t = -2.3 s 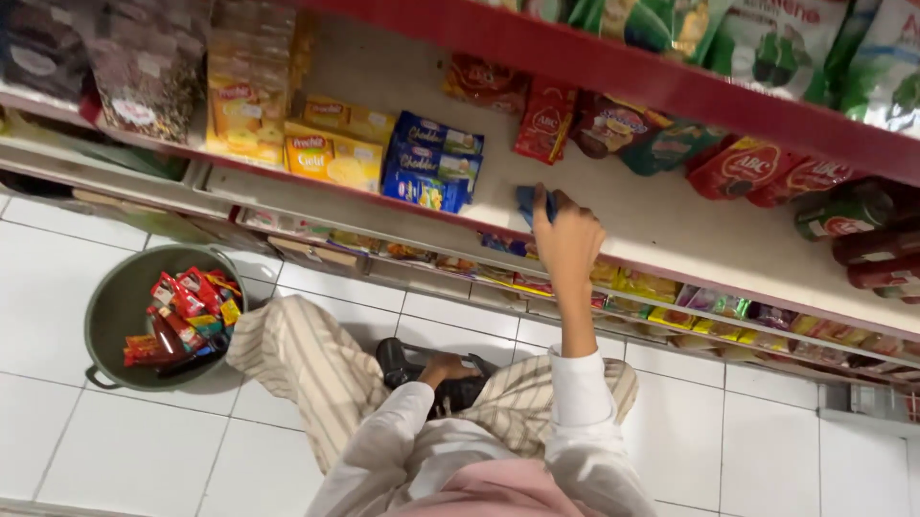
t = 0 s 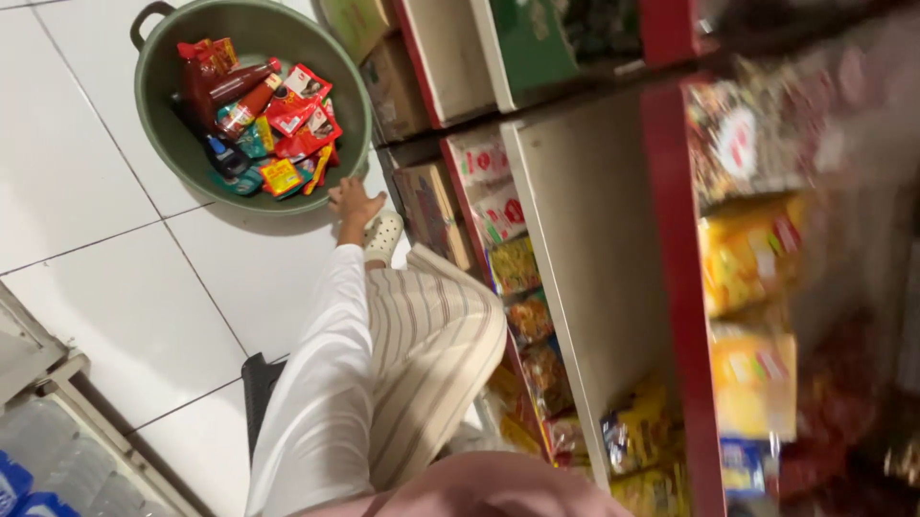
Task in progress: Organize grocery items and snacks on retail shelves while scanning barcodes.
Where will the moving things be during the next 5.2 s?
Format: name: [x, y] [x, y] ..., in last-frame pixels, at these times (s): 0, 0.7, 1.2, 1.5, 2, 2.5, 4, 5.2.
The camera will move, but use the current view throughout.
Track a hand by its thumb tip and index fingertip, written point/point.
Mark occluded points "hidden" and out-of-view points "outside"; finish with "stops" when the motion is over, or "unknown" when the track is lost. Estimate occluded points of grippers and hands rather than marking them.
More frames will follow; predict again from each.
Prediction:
blue cleaning cloth: hidden [742, 484] [728, 471] [727, 484] outside outside outside [783, 500]
green plastic basin with groceries: [253, 108] [347, 136] [341, 202] [343, 223] [351, 220] stops
left hand: [387, 194]/[355, 177] [374, 251]/[356, 215] [380, 291]/[380, 278] [414, 286]/[397, 279] [812, 454]/[858, 443] [762, 415]/[801, 409] [780, 427]/[793, 410] [762, 461]/[795, 467]
right hand: [765, 485]/[746, 490] [773, 509]/[756, 498] [760, 495]/[743, 487] [761, 511]/[745, 495] outside outside outside [772, 496]/[789, 493]

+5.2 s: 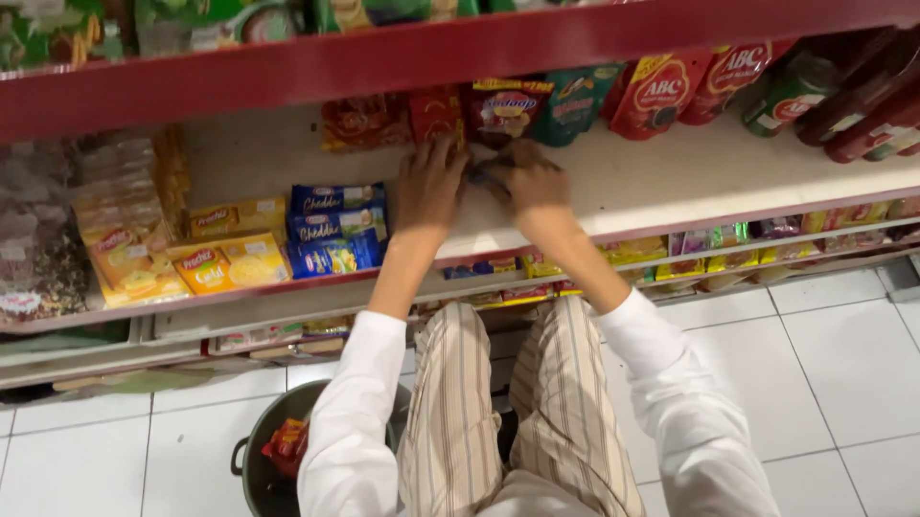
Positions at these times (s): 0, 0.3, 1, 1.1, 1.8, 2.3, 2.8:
blue cleaning cloth: [489, 175] [552, 155] [598, 180] [553, 219] [731, 150] [694, 164] [407, 259]
left hand: [461, 183]/[465, 151] [470, 182]/[468, 156] [582, 132]/[579, 82] [605, 96]/[600, 47] [604, 122]/[624, 85] [411, 264]/[402, 241] [388, 289]/[385, 260]
right hand: [485, 185]/[479, 170] [563, 169]/[548, 148] [605, 214]/[617, 198] [550, 223]/[532, 196] [736, 159]/[711, 141] [698, 177]/[671, 144] [401, 263]/[391, 253]

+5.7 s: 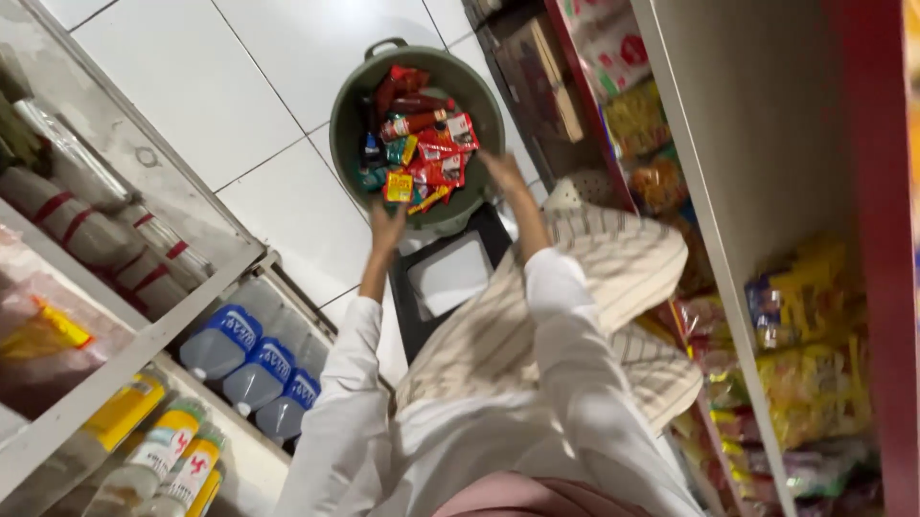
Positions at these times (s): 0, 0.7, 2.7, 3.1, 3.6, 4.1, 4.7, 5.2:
green plastic basin with groceries: [417, 138] [404, 164] [653, 310] [685, 458] [710, 465] [716, 466] [703, 439] outside
bunch of small red ABC sauce sachets: [408, 79] [408, 79] [408, 79] [408, 79] [408, 79] [408, 79] [500, 239] [625, 241]
left hand: [404, 198]/[373, 188] [366, 98]/[357, 53] unknown
right hand: [476, 151]/[487, 150] [442, 255]/[439, 255] [847, 404]/[809, 405] outside outside outside [576, 349]/[610, 298] [737, 401]/[751, 363]

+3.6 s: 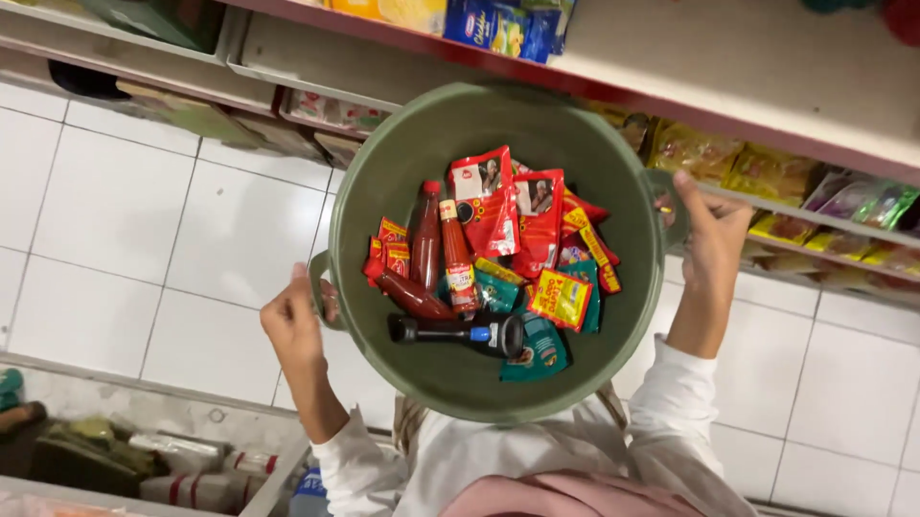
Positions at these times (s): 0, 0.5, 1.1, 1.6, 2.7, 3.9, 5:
green plastic basin with groceries: [496, 253] [498, 250] [493, 242] [474, 268] stops
bunch of small red ABC sauce sachets: [390, 250] [390, 250] [391, 260] [427, 180] [418, 183] [406, 182] [387, 185]
left hand: [292, 271]/[331, 298] [314, 265]/[338, 294] [291, 282]/[323, 295] [358, 196]/[330, 160] [388, 176]/[398, 148] [395, 178]/[411, 176] [382, 173]/[393, 149]
right hand: [680, 182]/[668, 202] [619, 194]/[631, 174] [415, 278]/[394, 227] [442, 200]/[437, 168] [457, 197]/[455, 172] [461, 216]/[461, 197] [497, 184]/[506, 190]

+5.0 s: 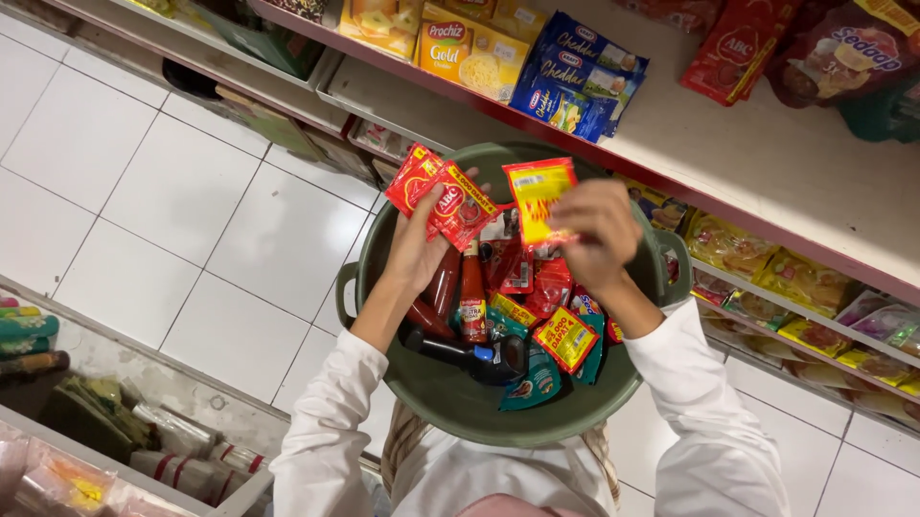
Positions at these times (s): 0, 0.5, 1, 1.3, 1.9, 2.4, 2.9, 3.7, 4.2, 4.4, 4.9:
black handheld barcode scanner: [471, 355] [471, 355] [471, 355] [471, 355] [463, 349] [484, 278] [501, 238] [488, 220] [508, 197] [509, 195] [502, 209]
bunch of small red ABC sauce sachets: [443, 197] [442, 210] [478, 213] [472, 203] [385, 176] [372, 179] [377, 178] stops
left hand: [440, 185]/[453, 164] [445, 195]/[469, 181] [482, 229]/[492, 207] [488, 221]/[490, 196] [377, 180]/[384, 161] [365, 179]/[368, 160] [372, 179]/[373, 162] stops
right hand: [546, 209]/[555, 216] [540, 247]/[537, 261] [488, 214]/[509, 151] [518, 197]/[523, 151] [451, 374]/[462, 337] [473, 299]/[457, 278] [519, 277]/[520, 240] [509, 252]/[505, 213] [515, 237]/[514, 221] [516, 236]/[516, 220] [513, 250]/[507, 229]

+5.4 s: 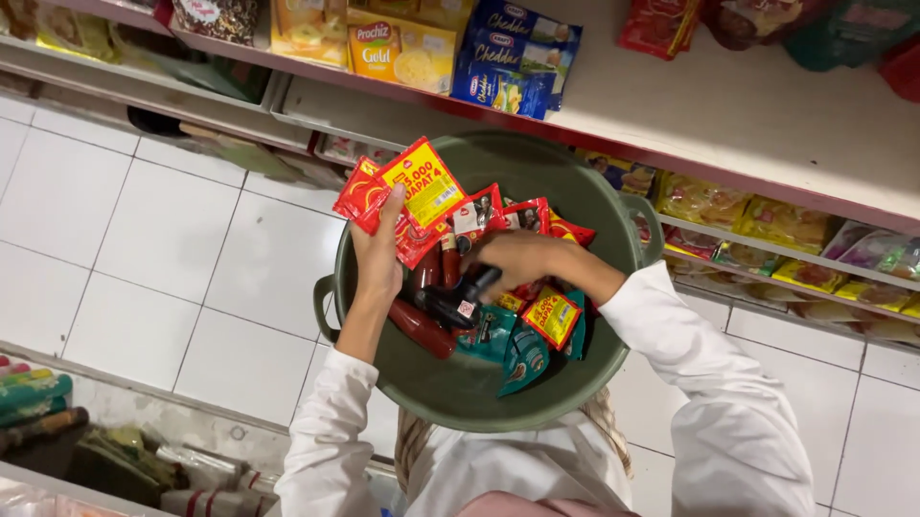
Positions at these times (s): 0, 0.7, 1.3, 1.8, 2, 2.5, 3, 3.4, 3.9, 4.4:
black handheld barcode scanner: [460, 296] [495, 293] [495, 293] [495, 293] [495, 293] [495, 293] [495, 293] hidden hidden hidden
bunch of small red ABC sauce sachets: [402, 200] [418, 204] [432, 202] [612, 118] [669, 50] [645, 70] [644, 80] stops
left hand: [394, 190]/[388, 174] [386, 183]/[427, 170] [426, 184]/[445, 158] [607, 110]/[603, 82] [670, 43]/[637, 11] [655, 55]/[631, 29] [656, 89]/[624, 32] [657, 84]/[624, 22] [647, 94]/[631, 33] [641, 111]/[630, 33]
right hand: [486, 292]/[462, 268] [467, 226]/[450, 199] [467, 222]/[472, 195] [627, 165]/[650, 139] [676, 99]/[706, 90] [683, 82]/[680, 69] [664, 101]/[667, 78] [662, 96]/[675, 68] [662, 100]/[689, 55] [665, 113]/[689, 53]

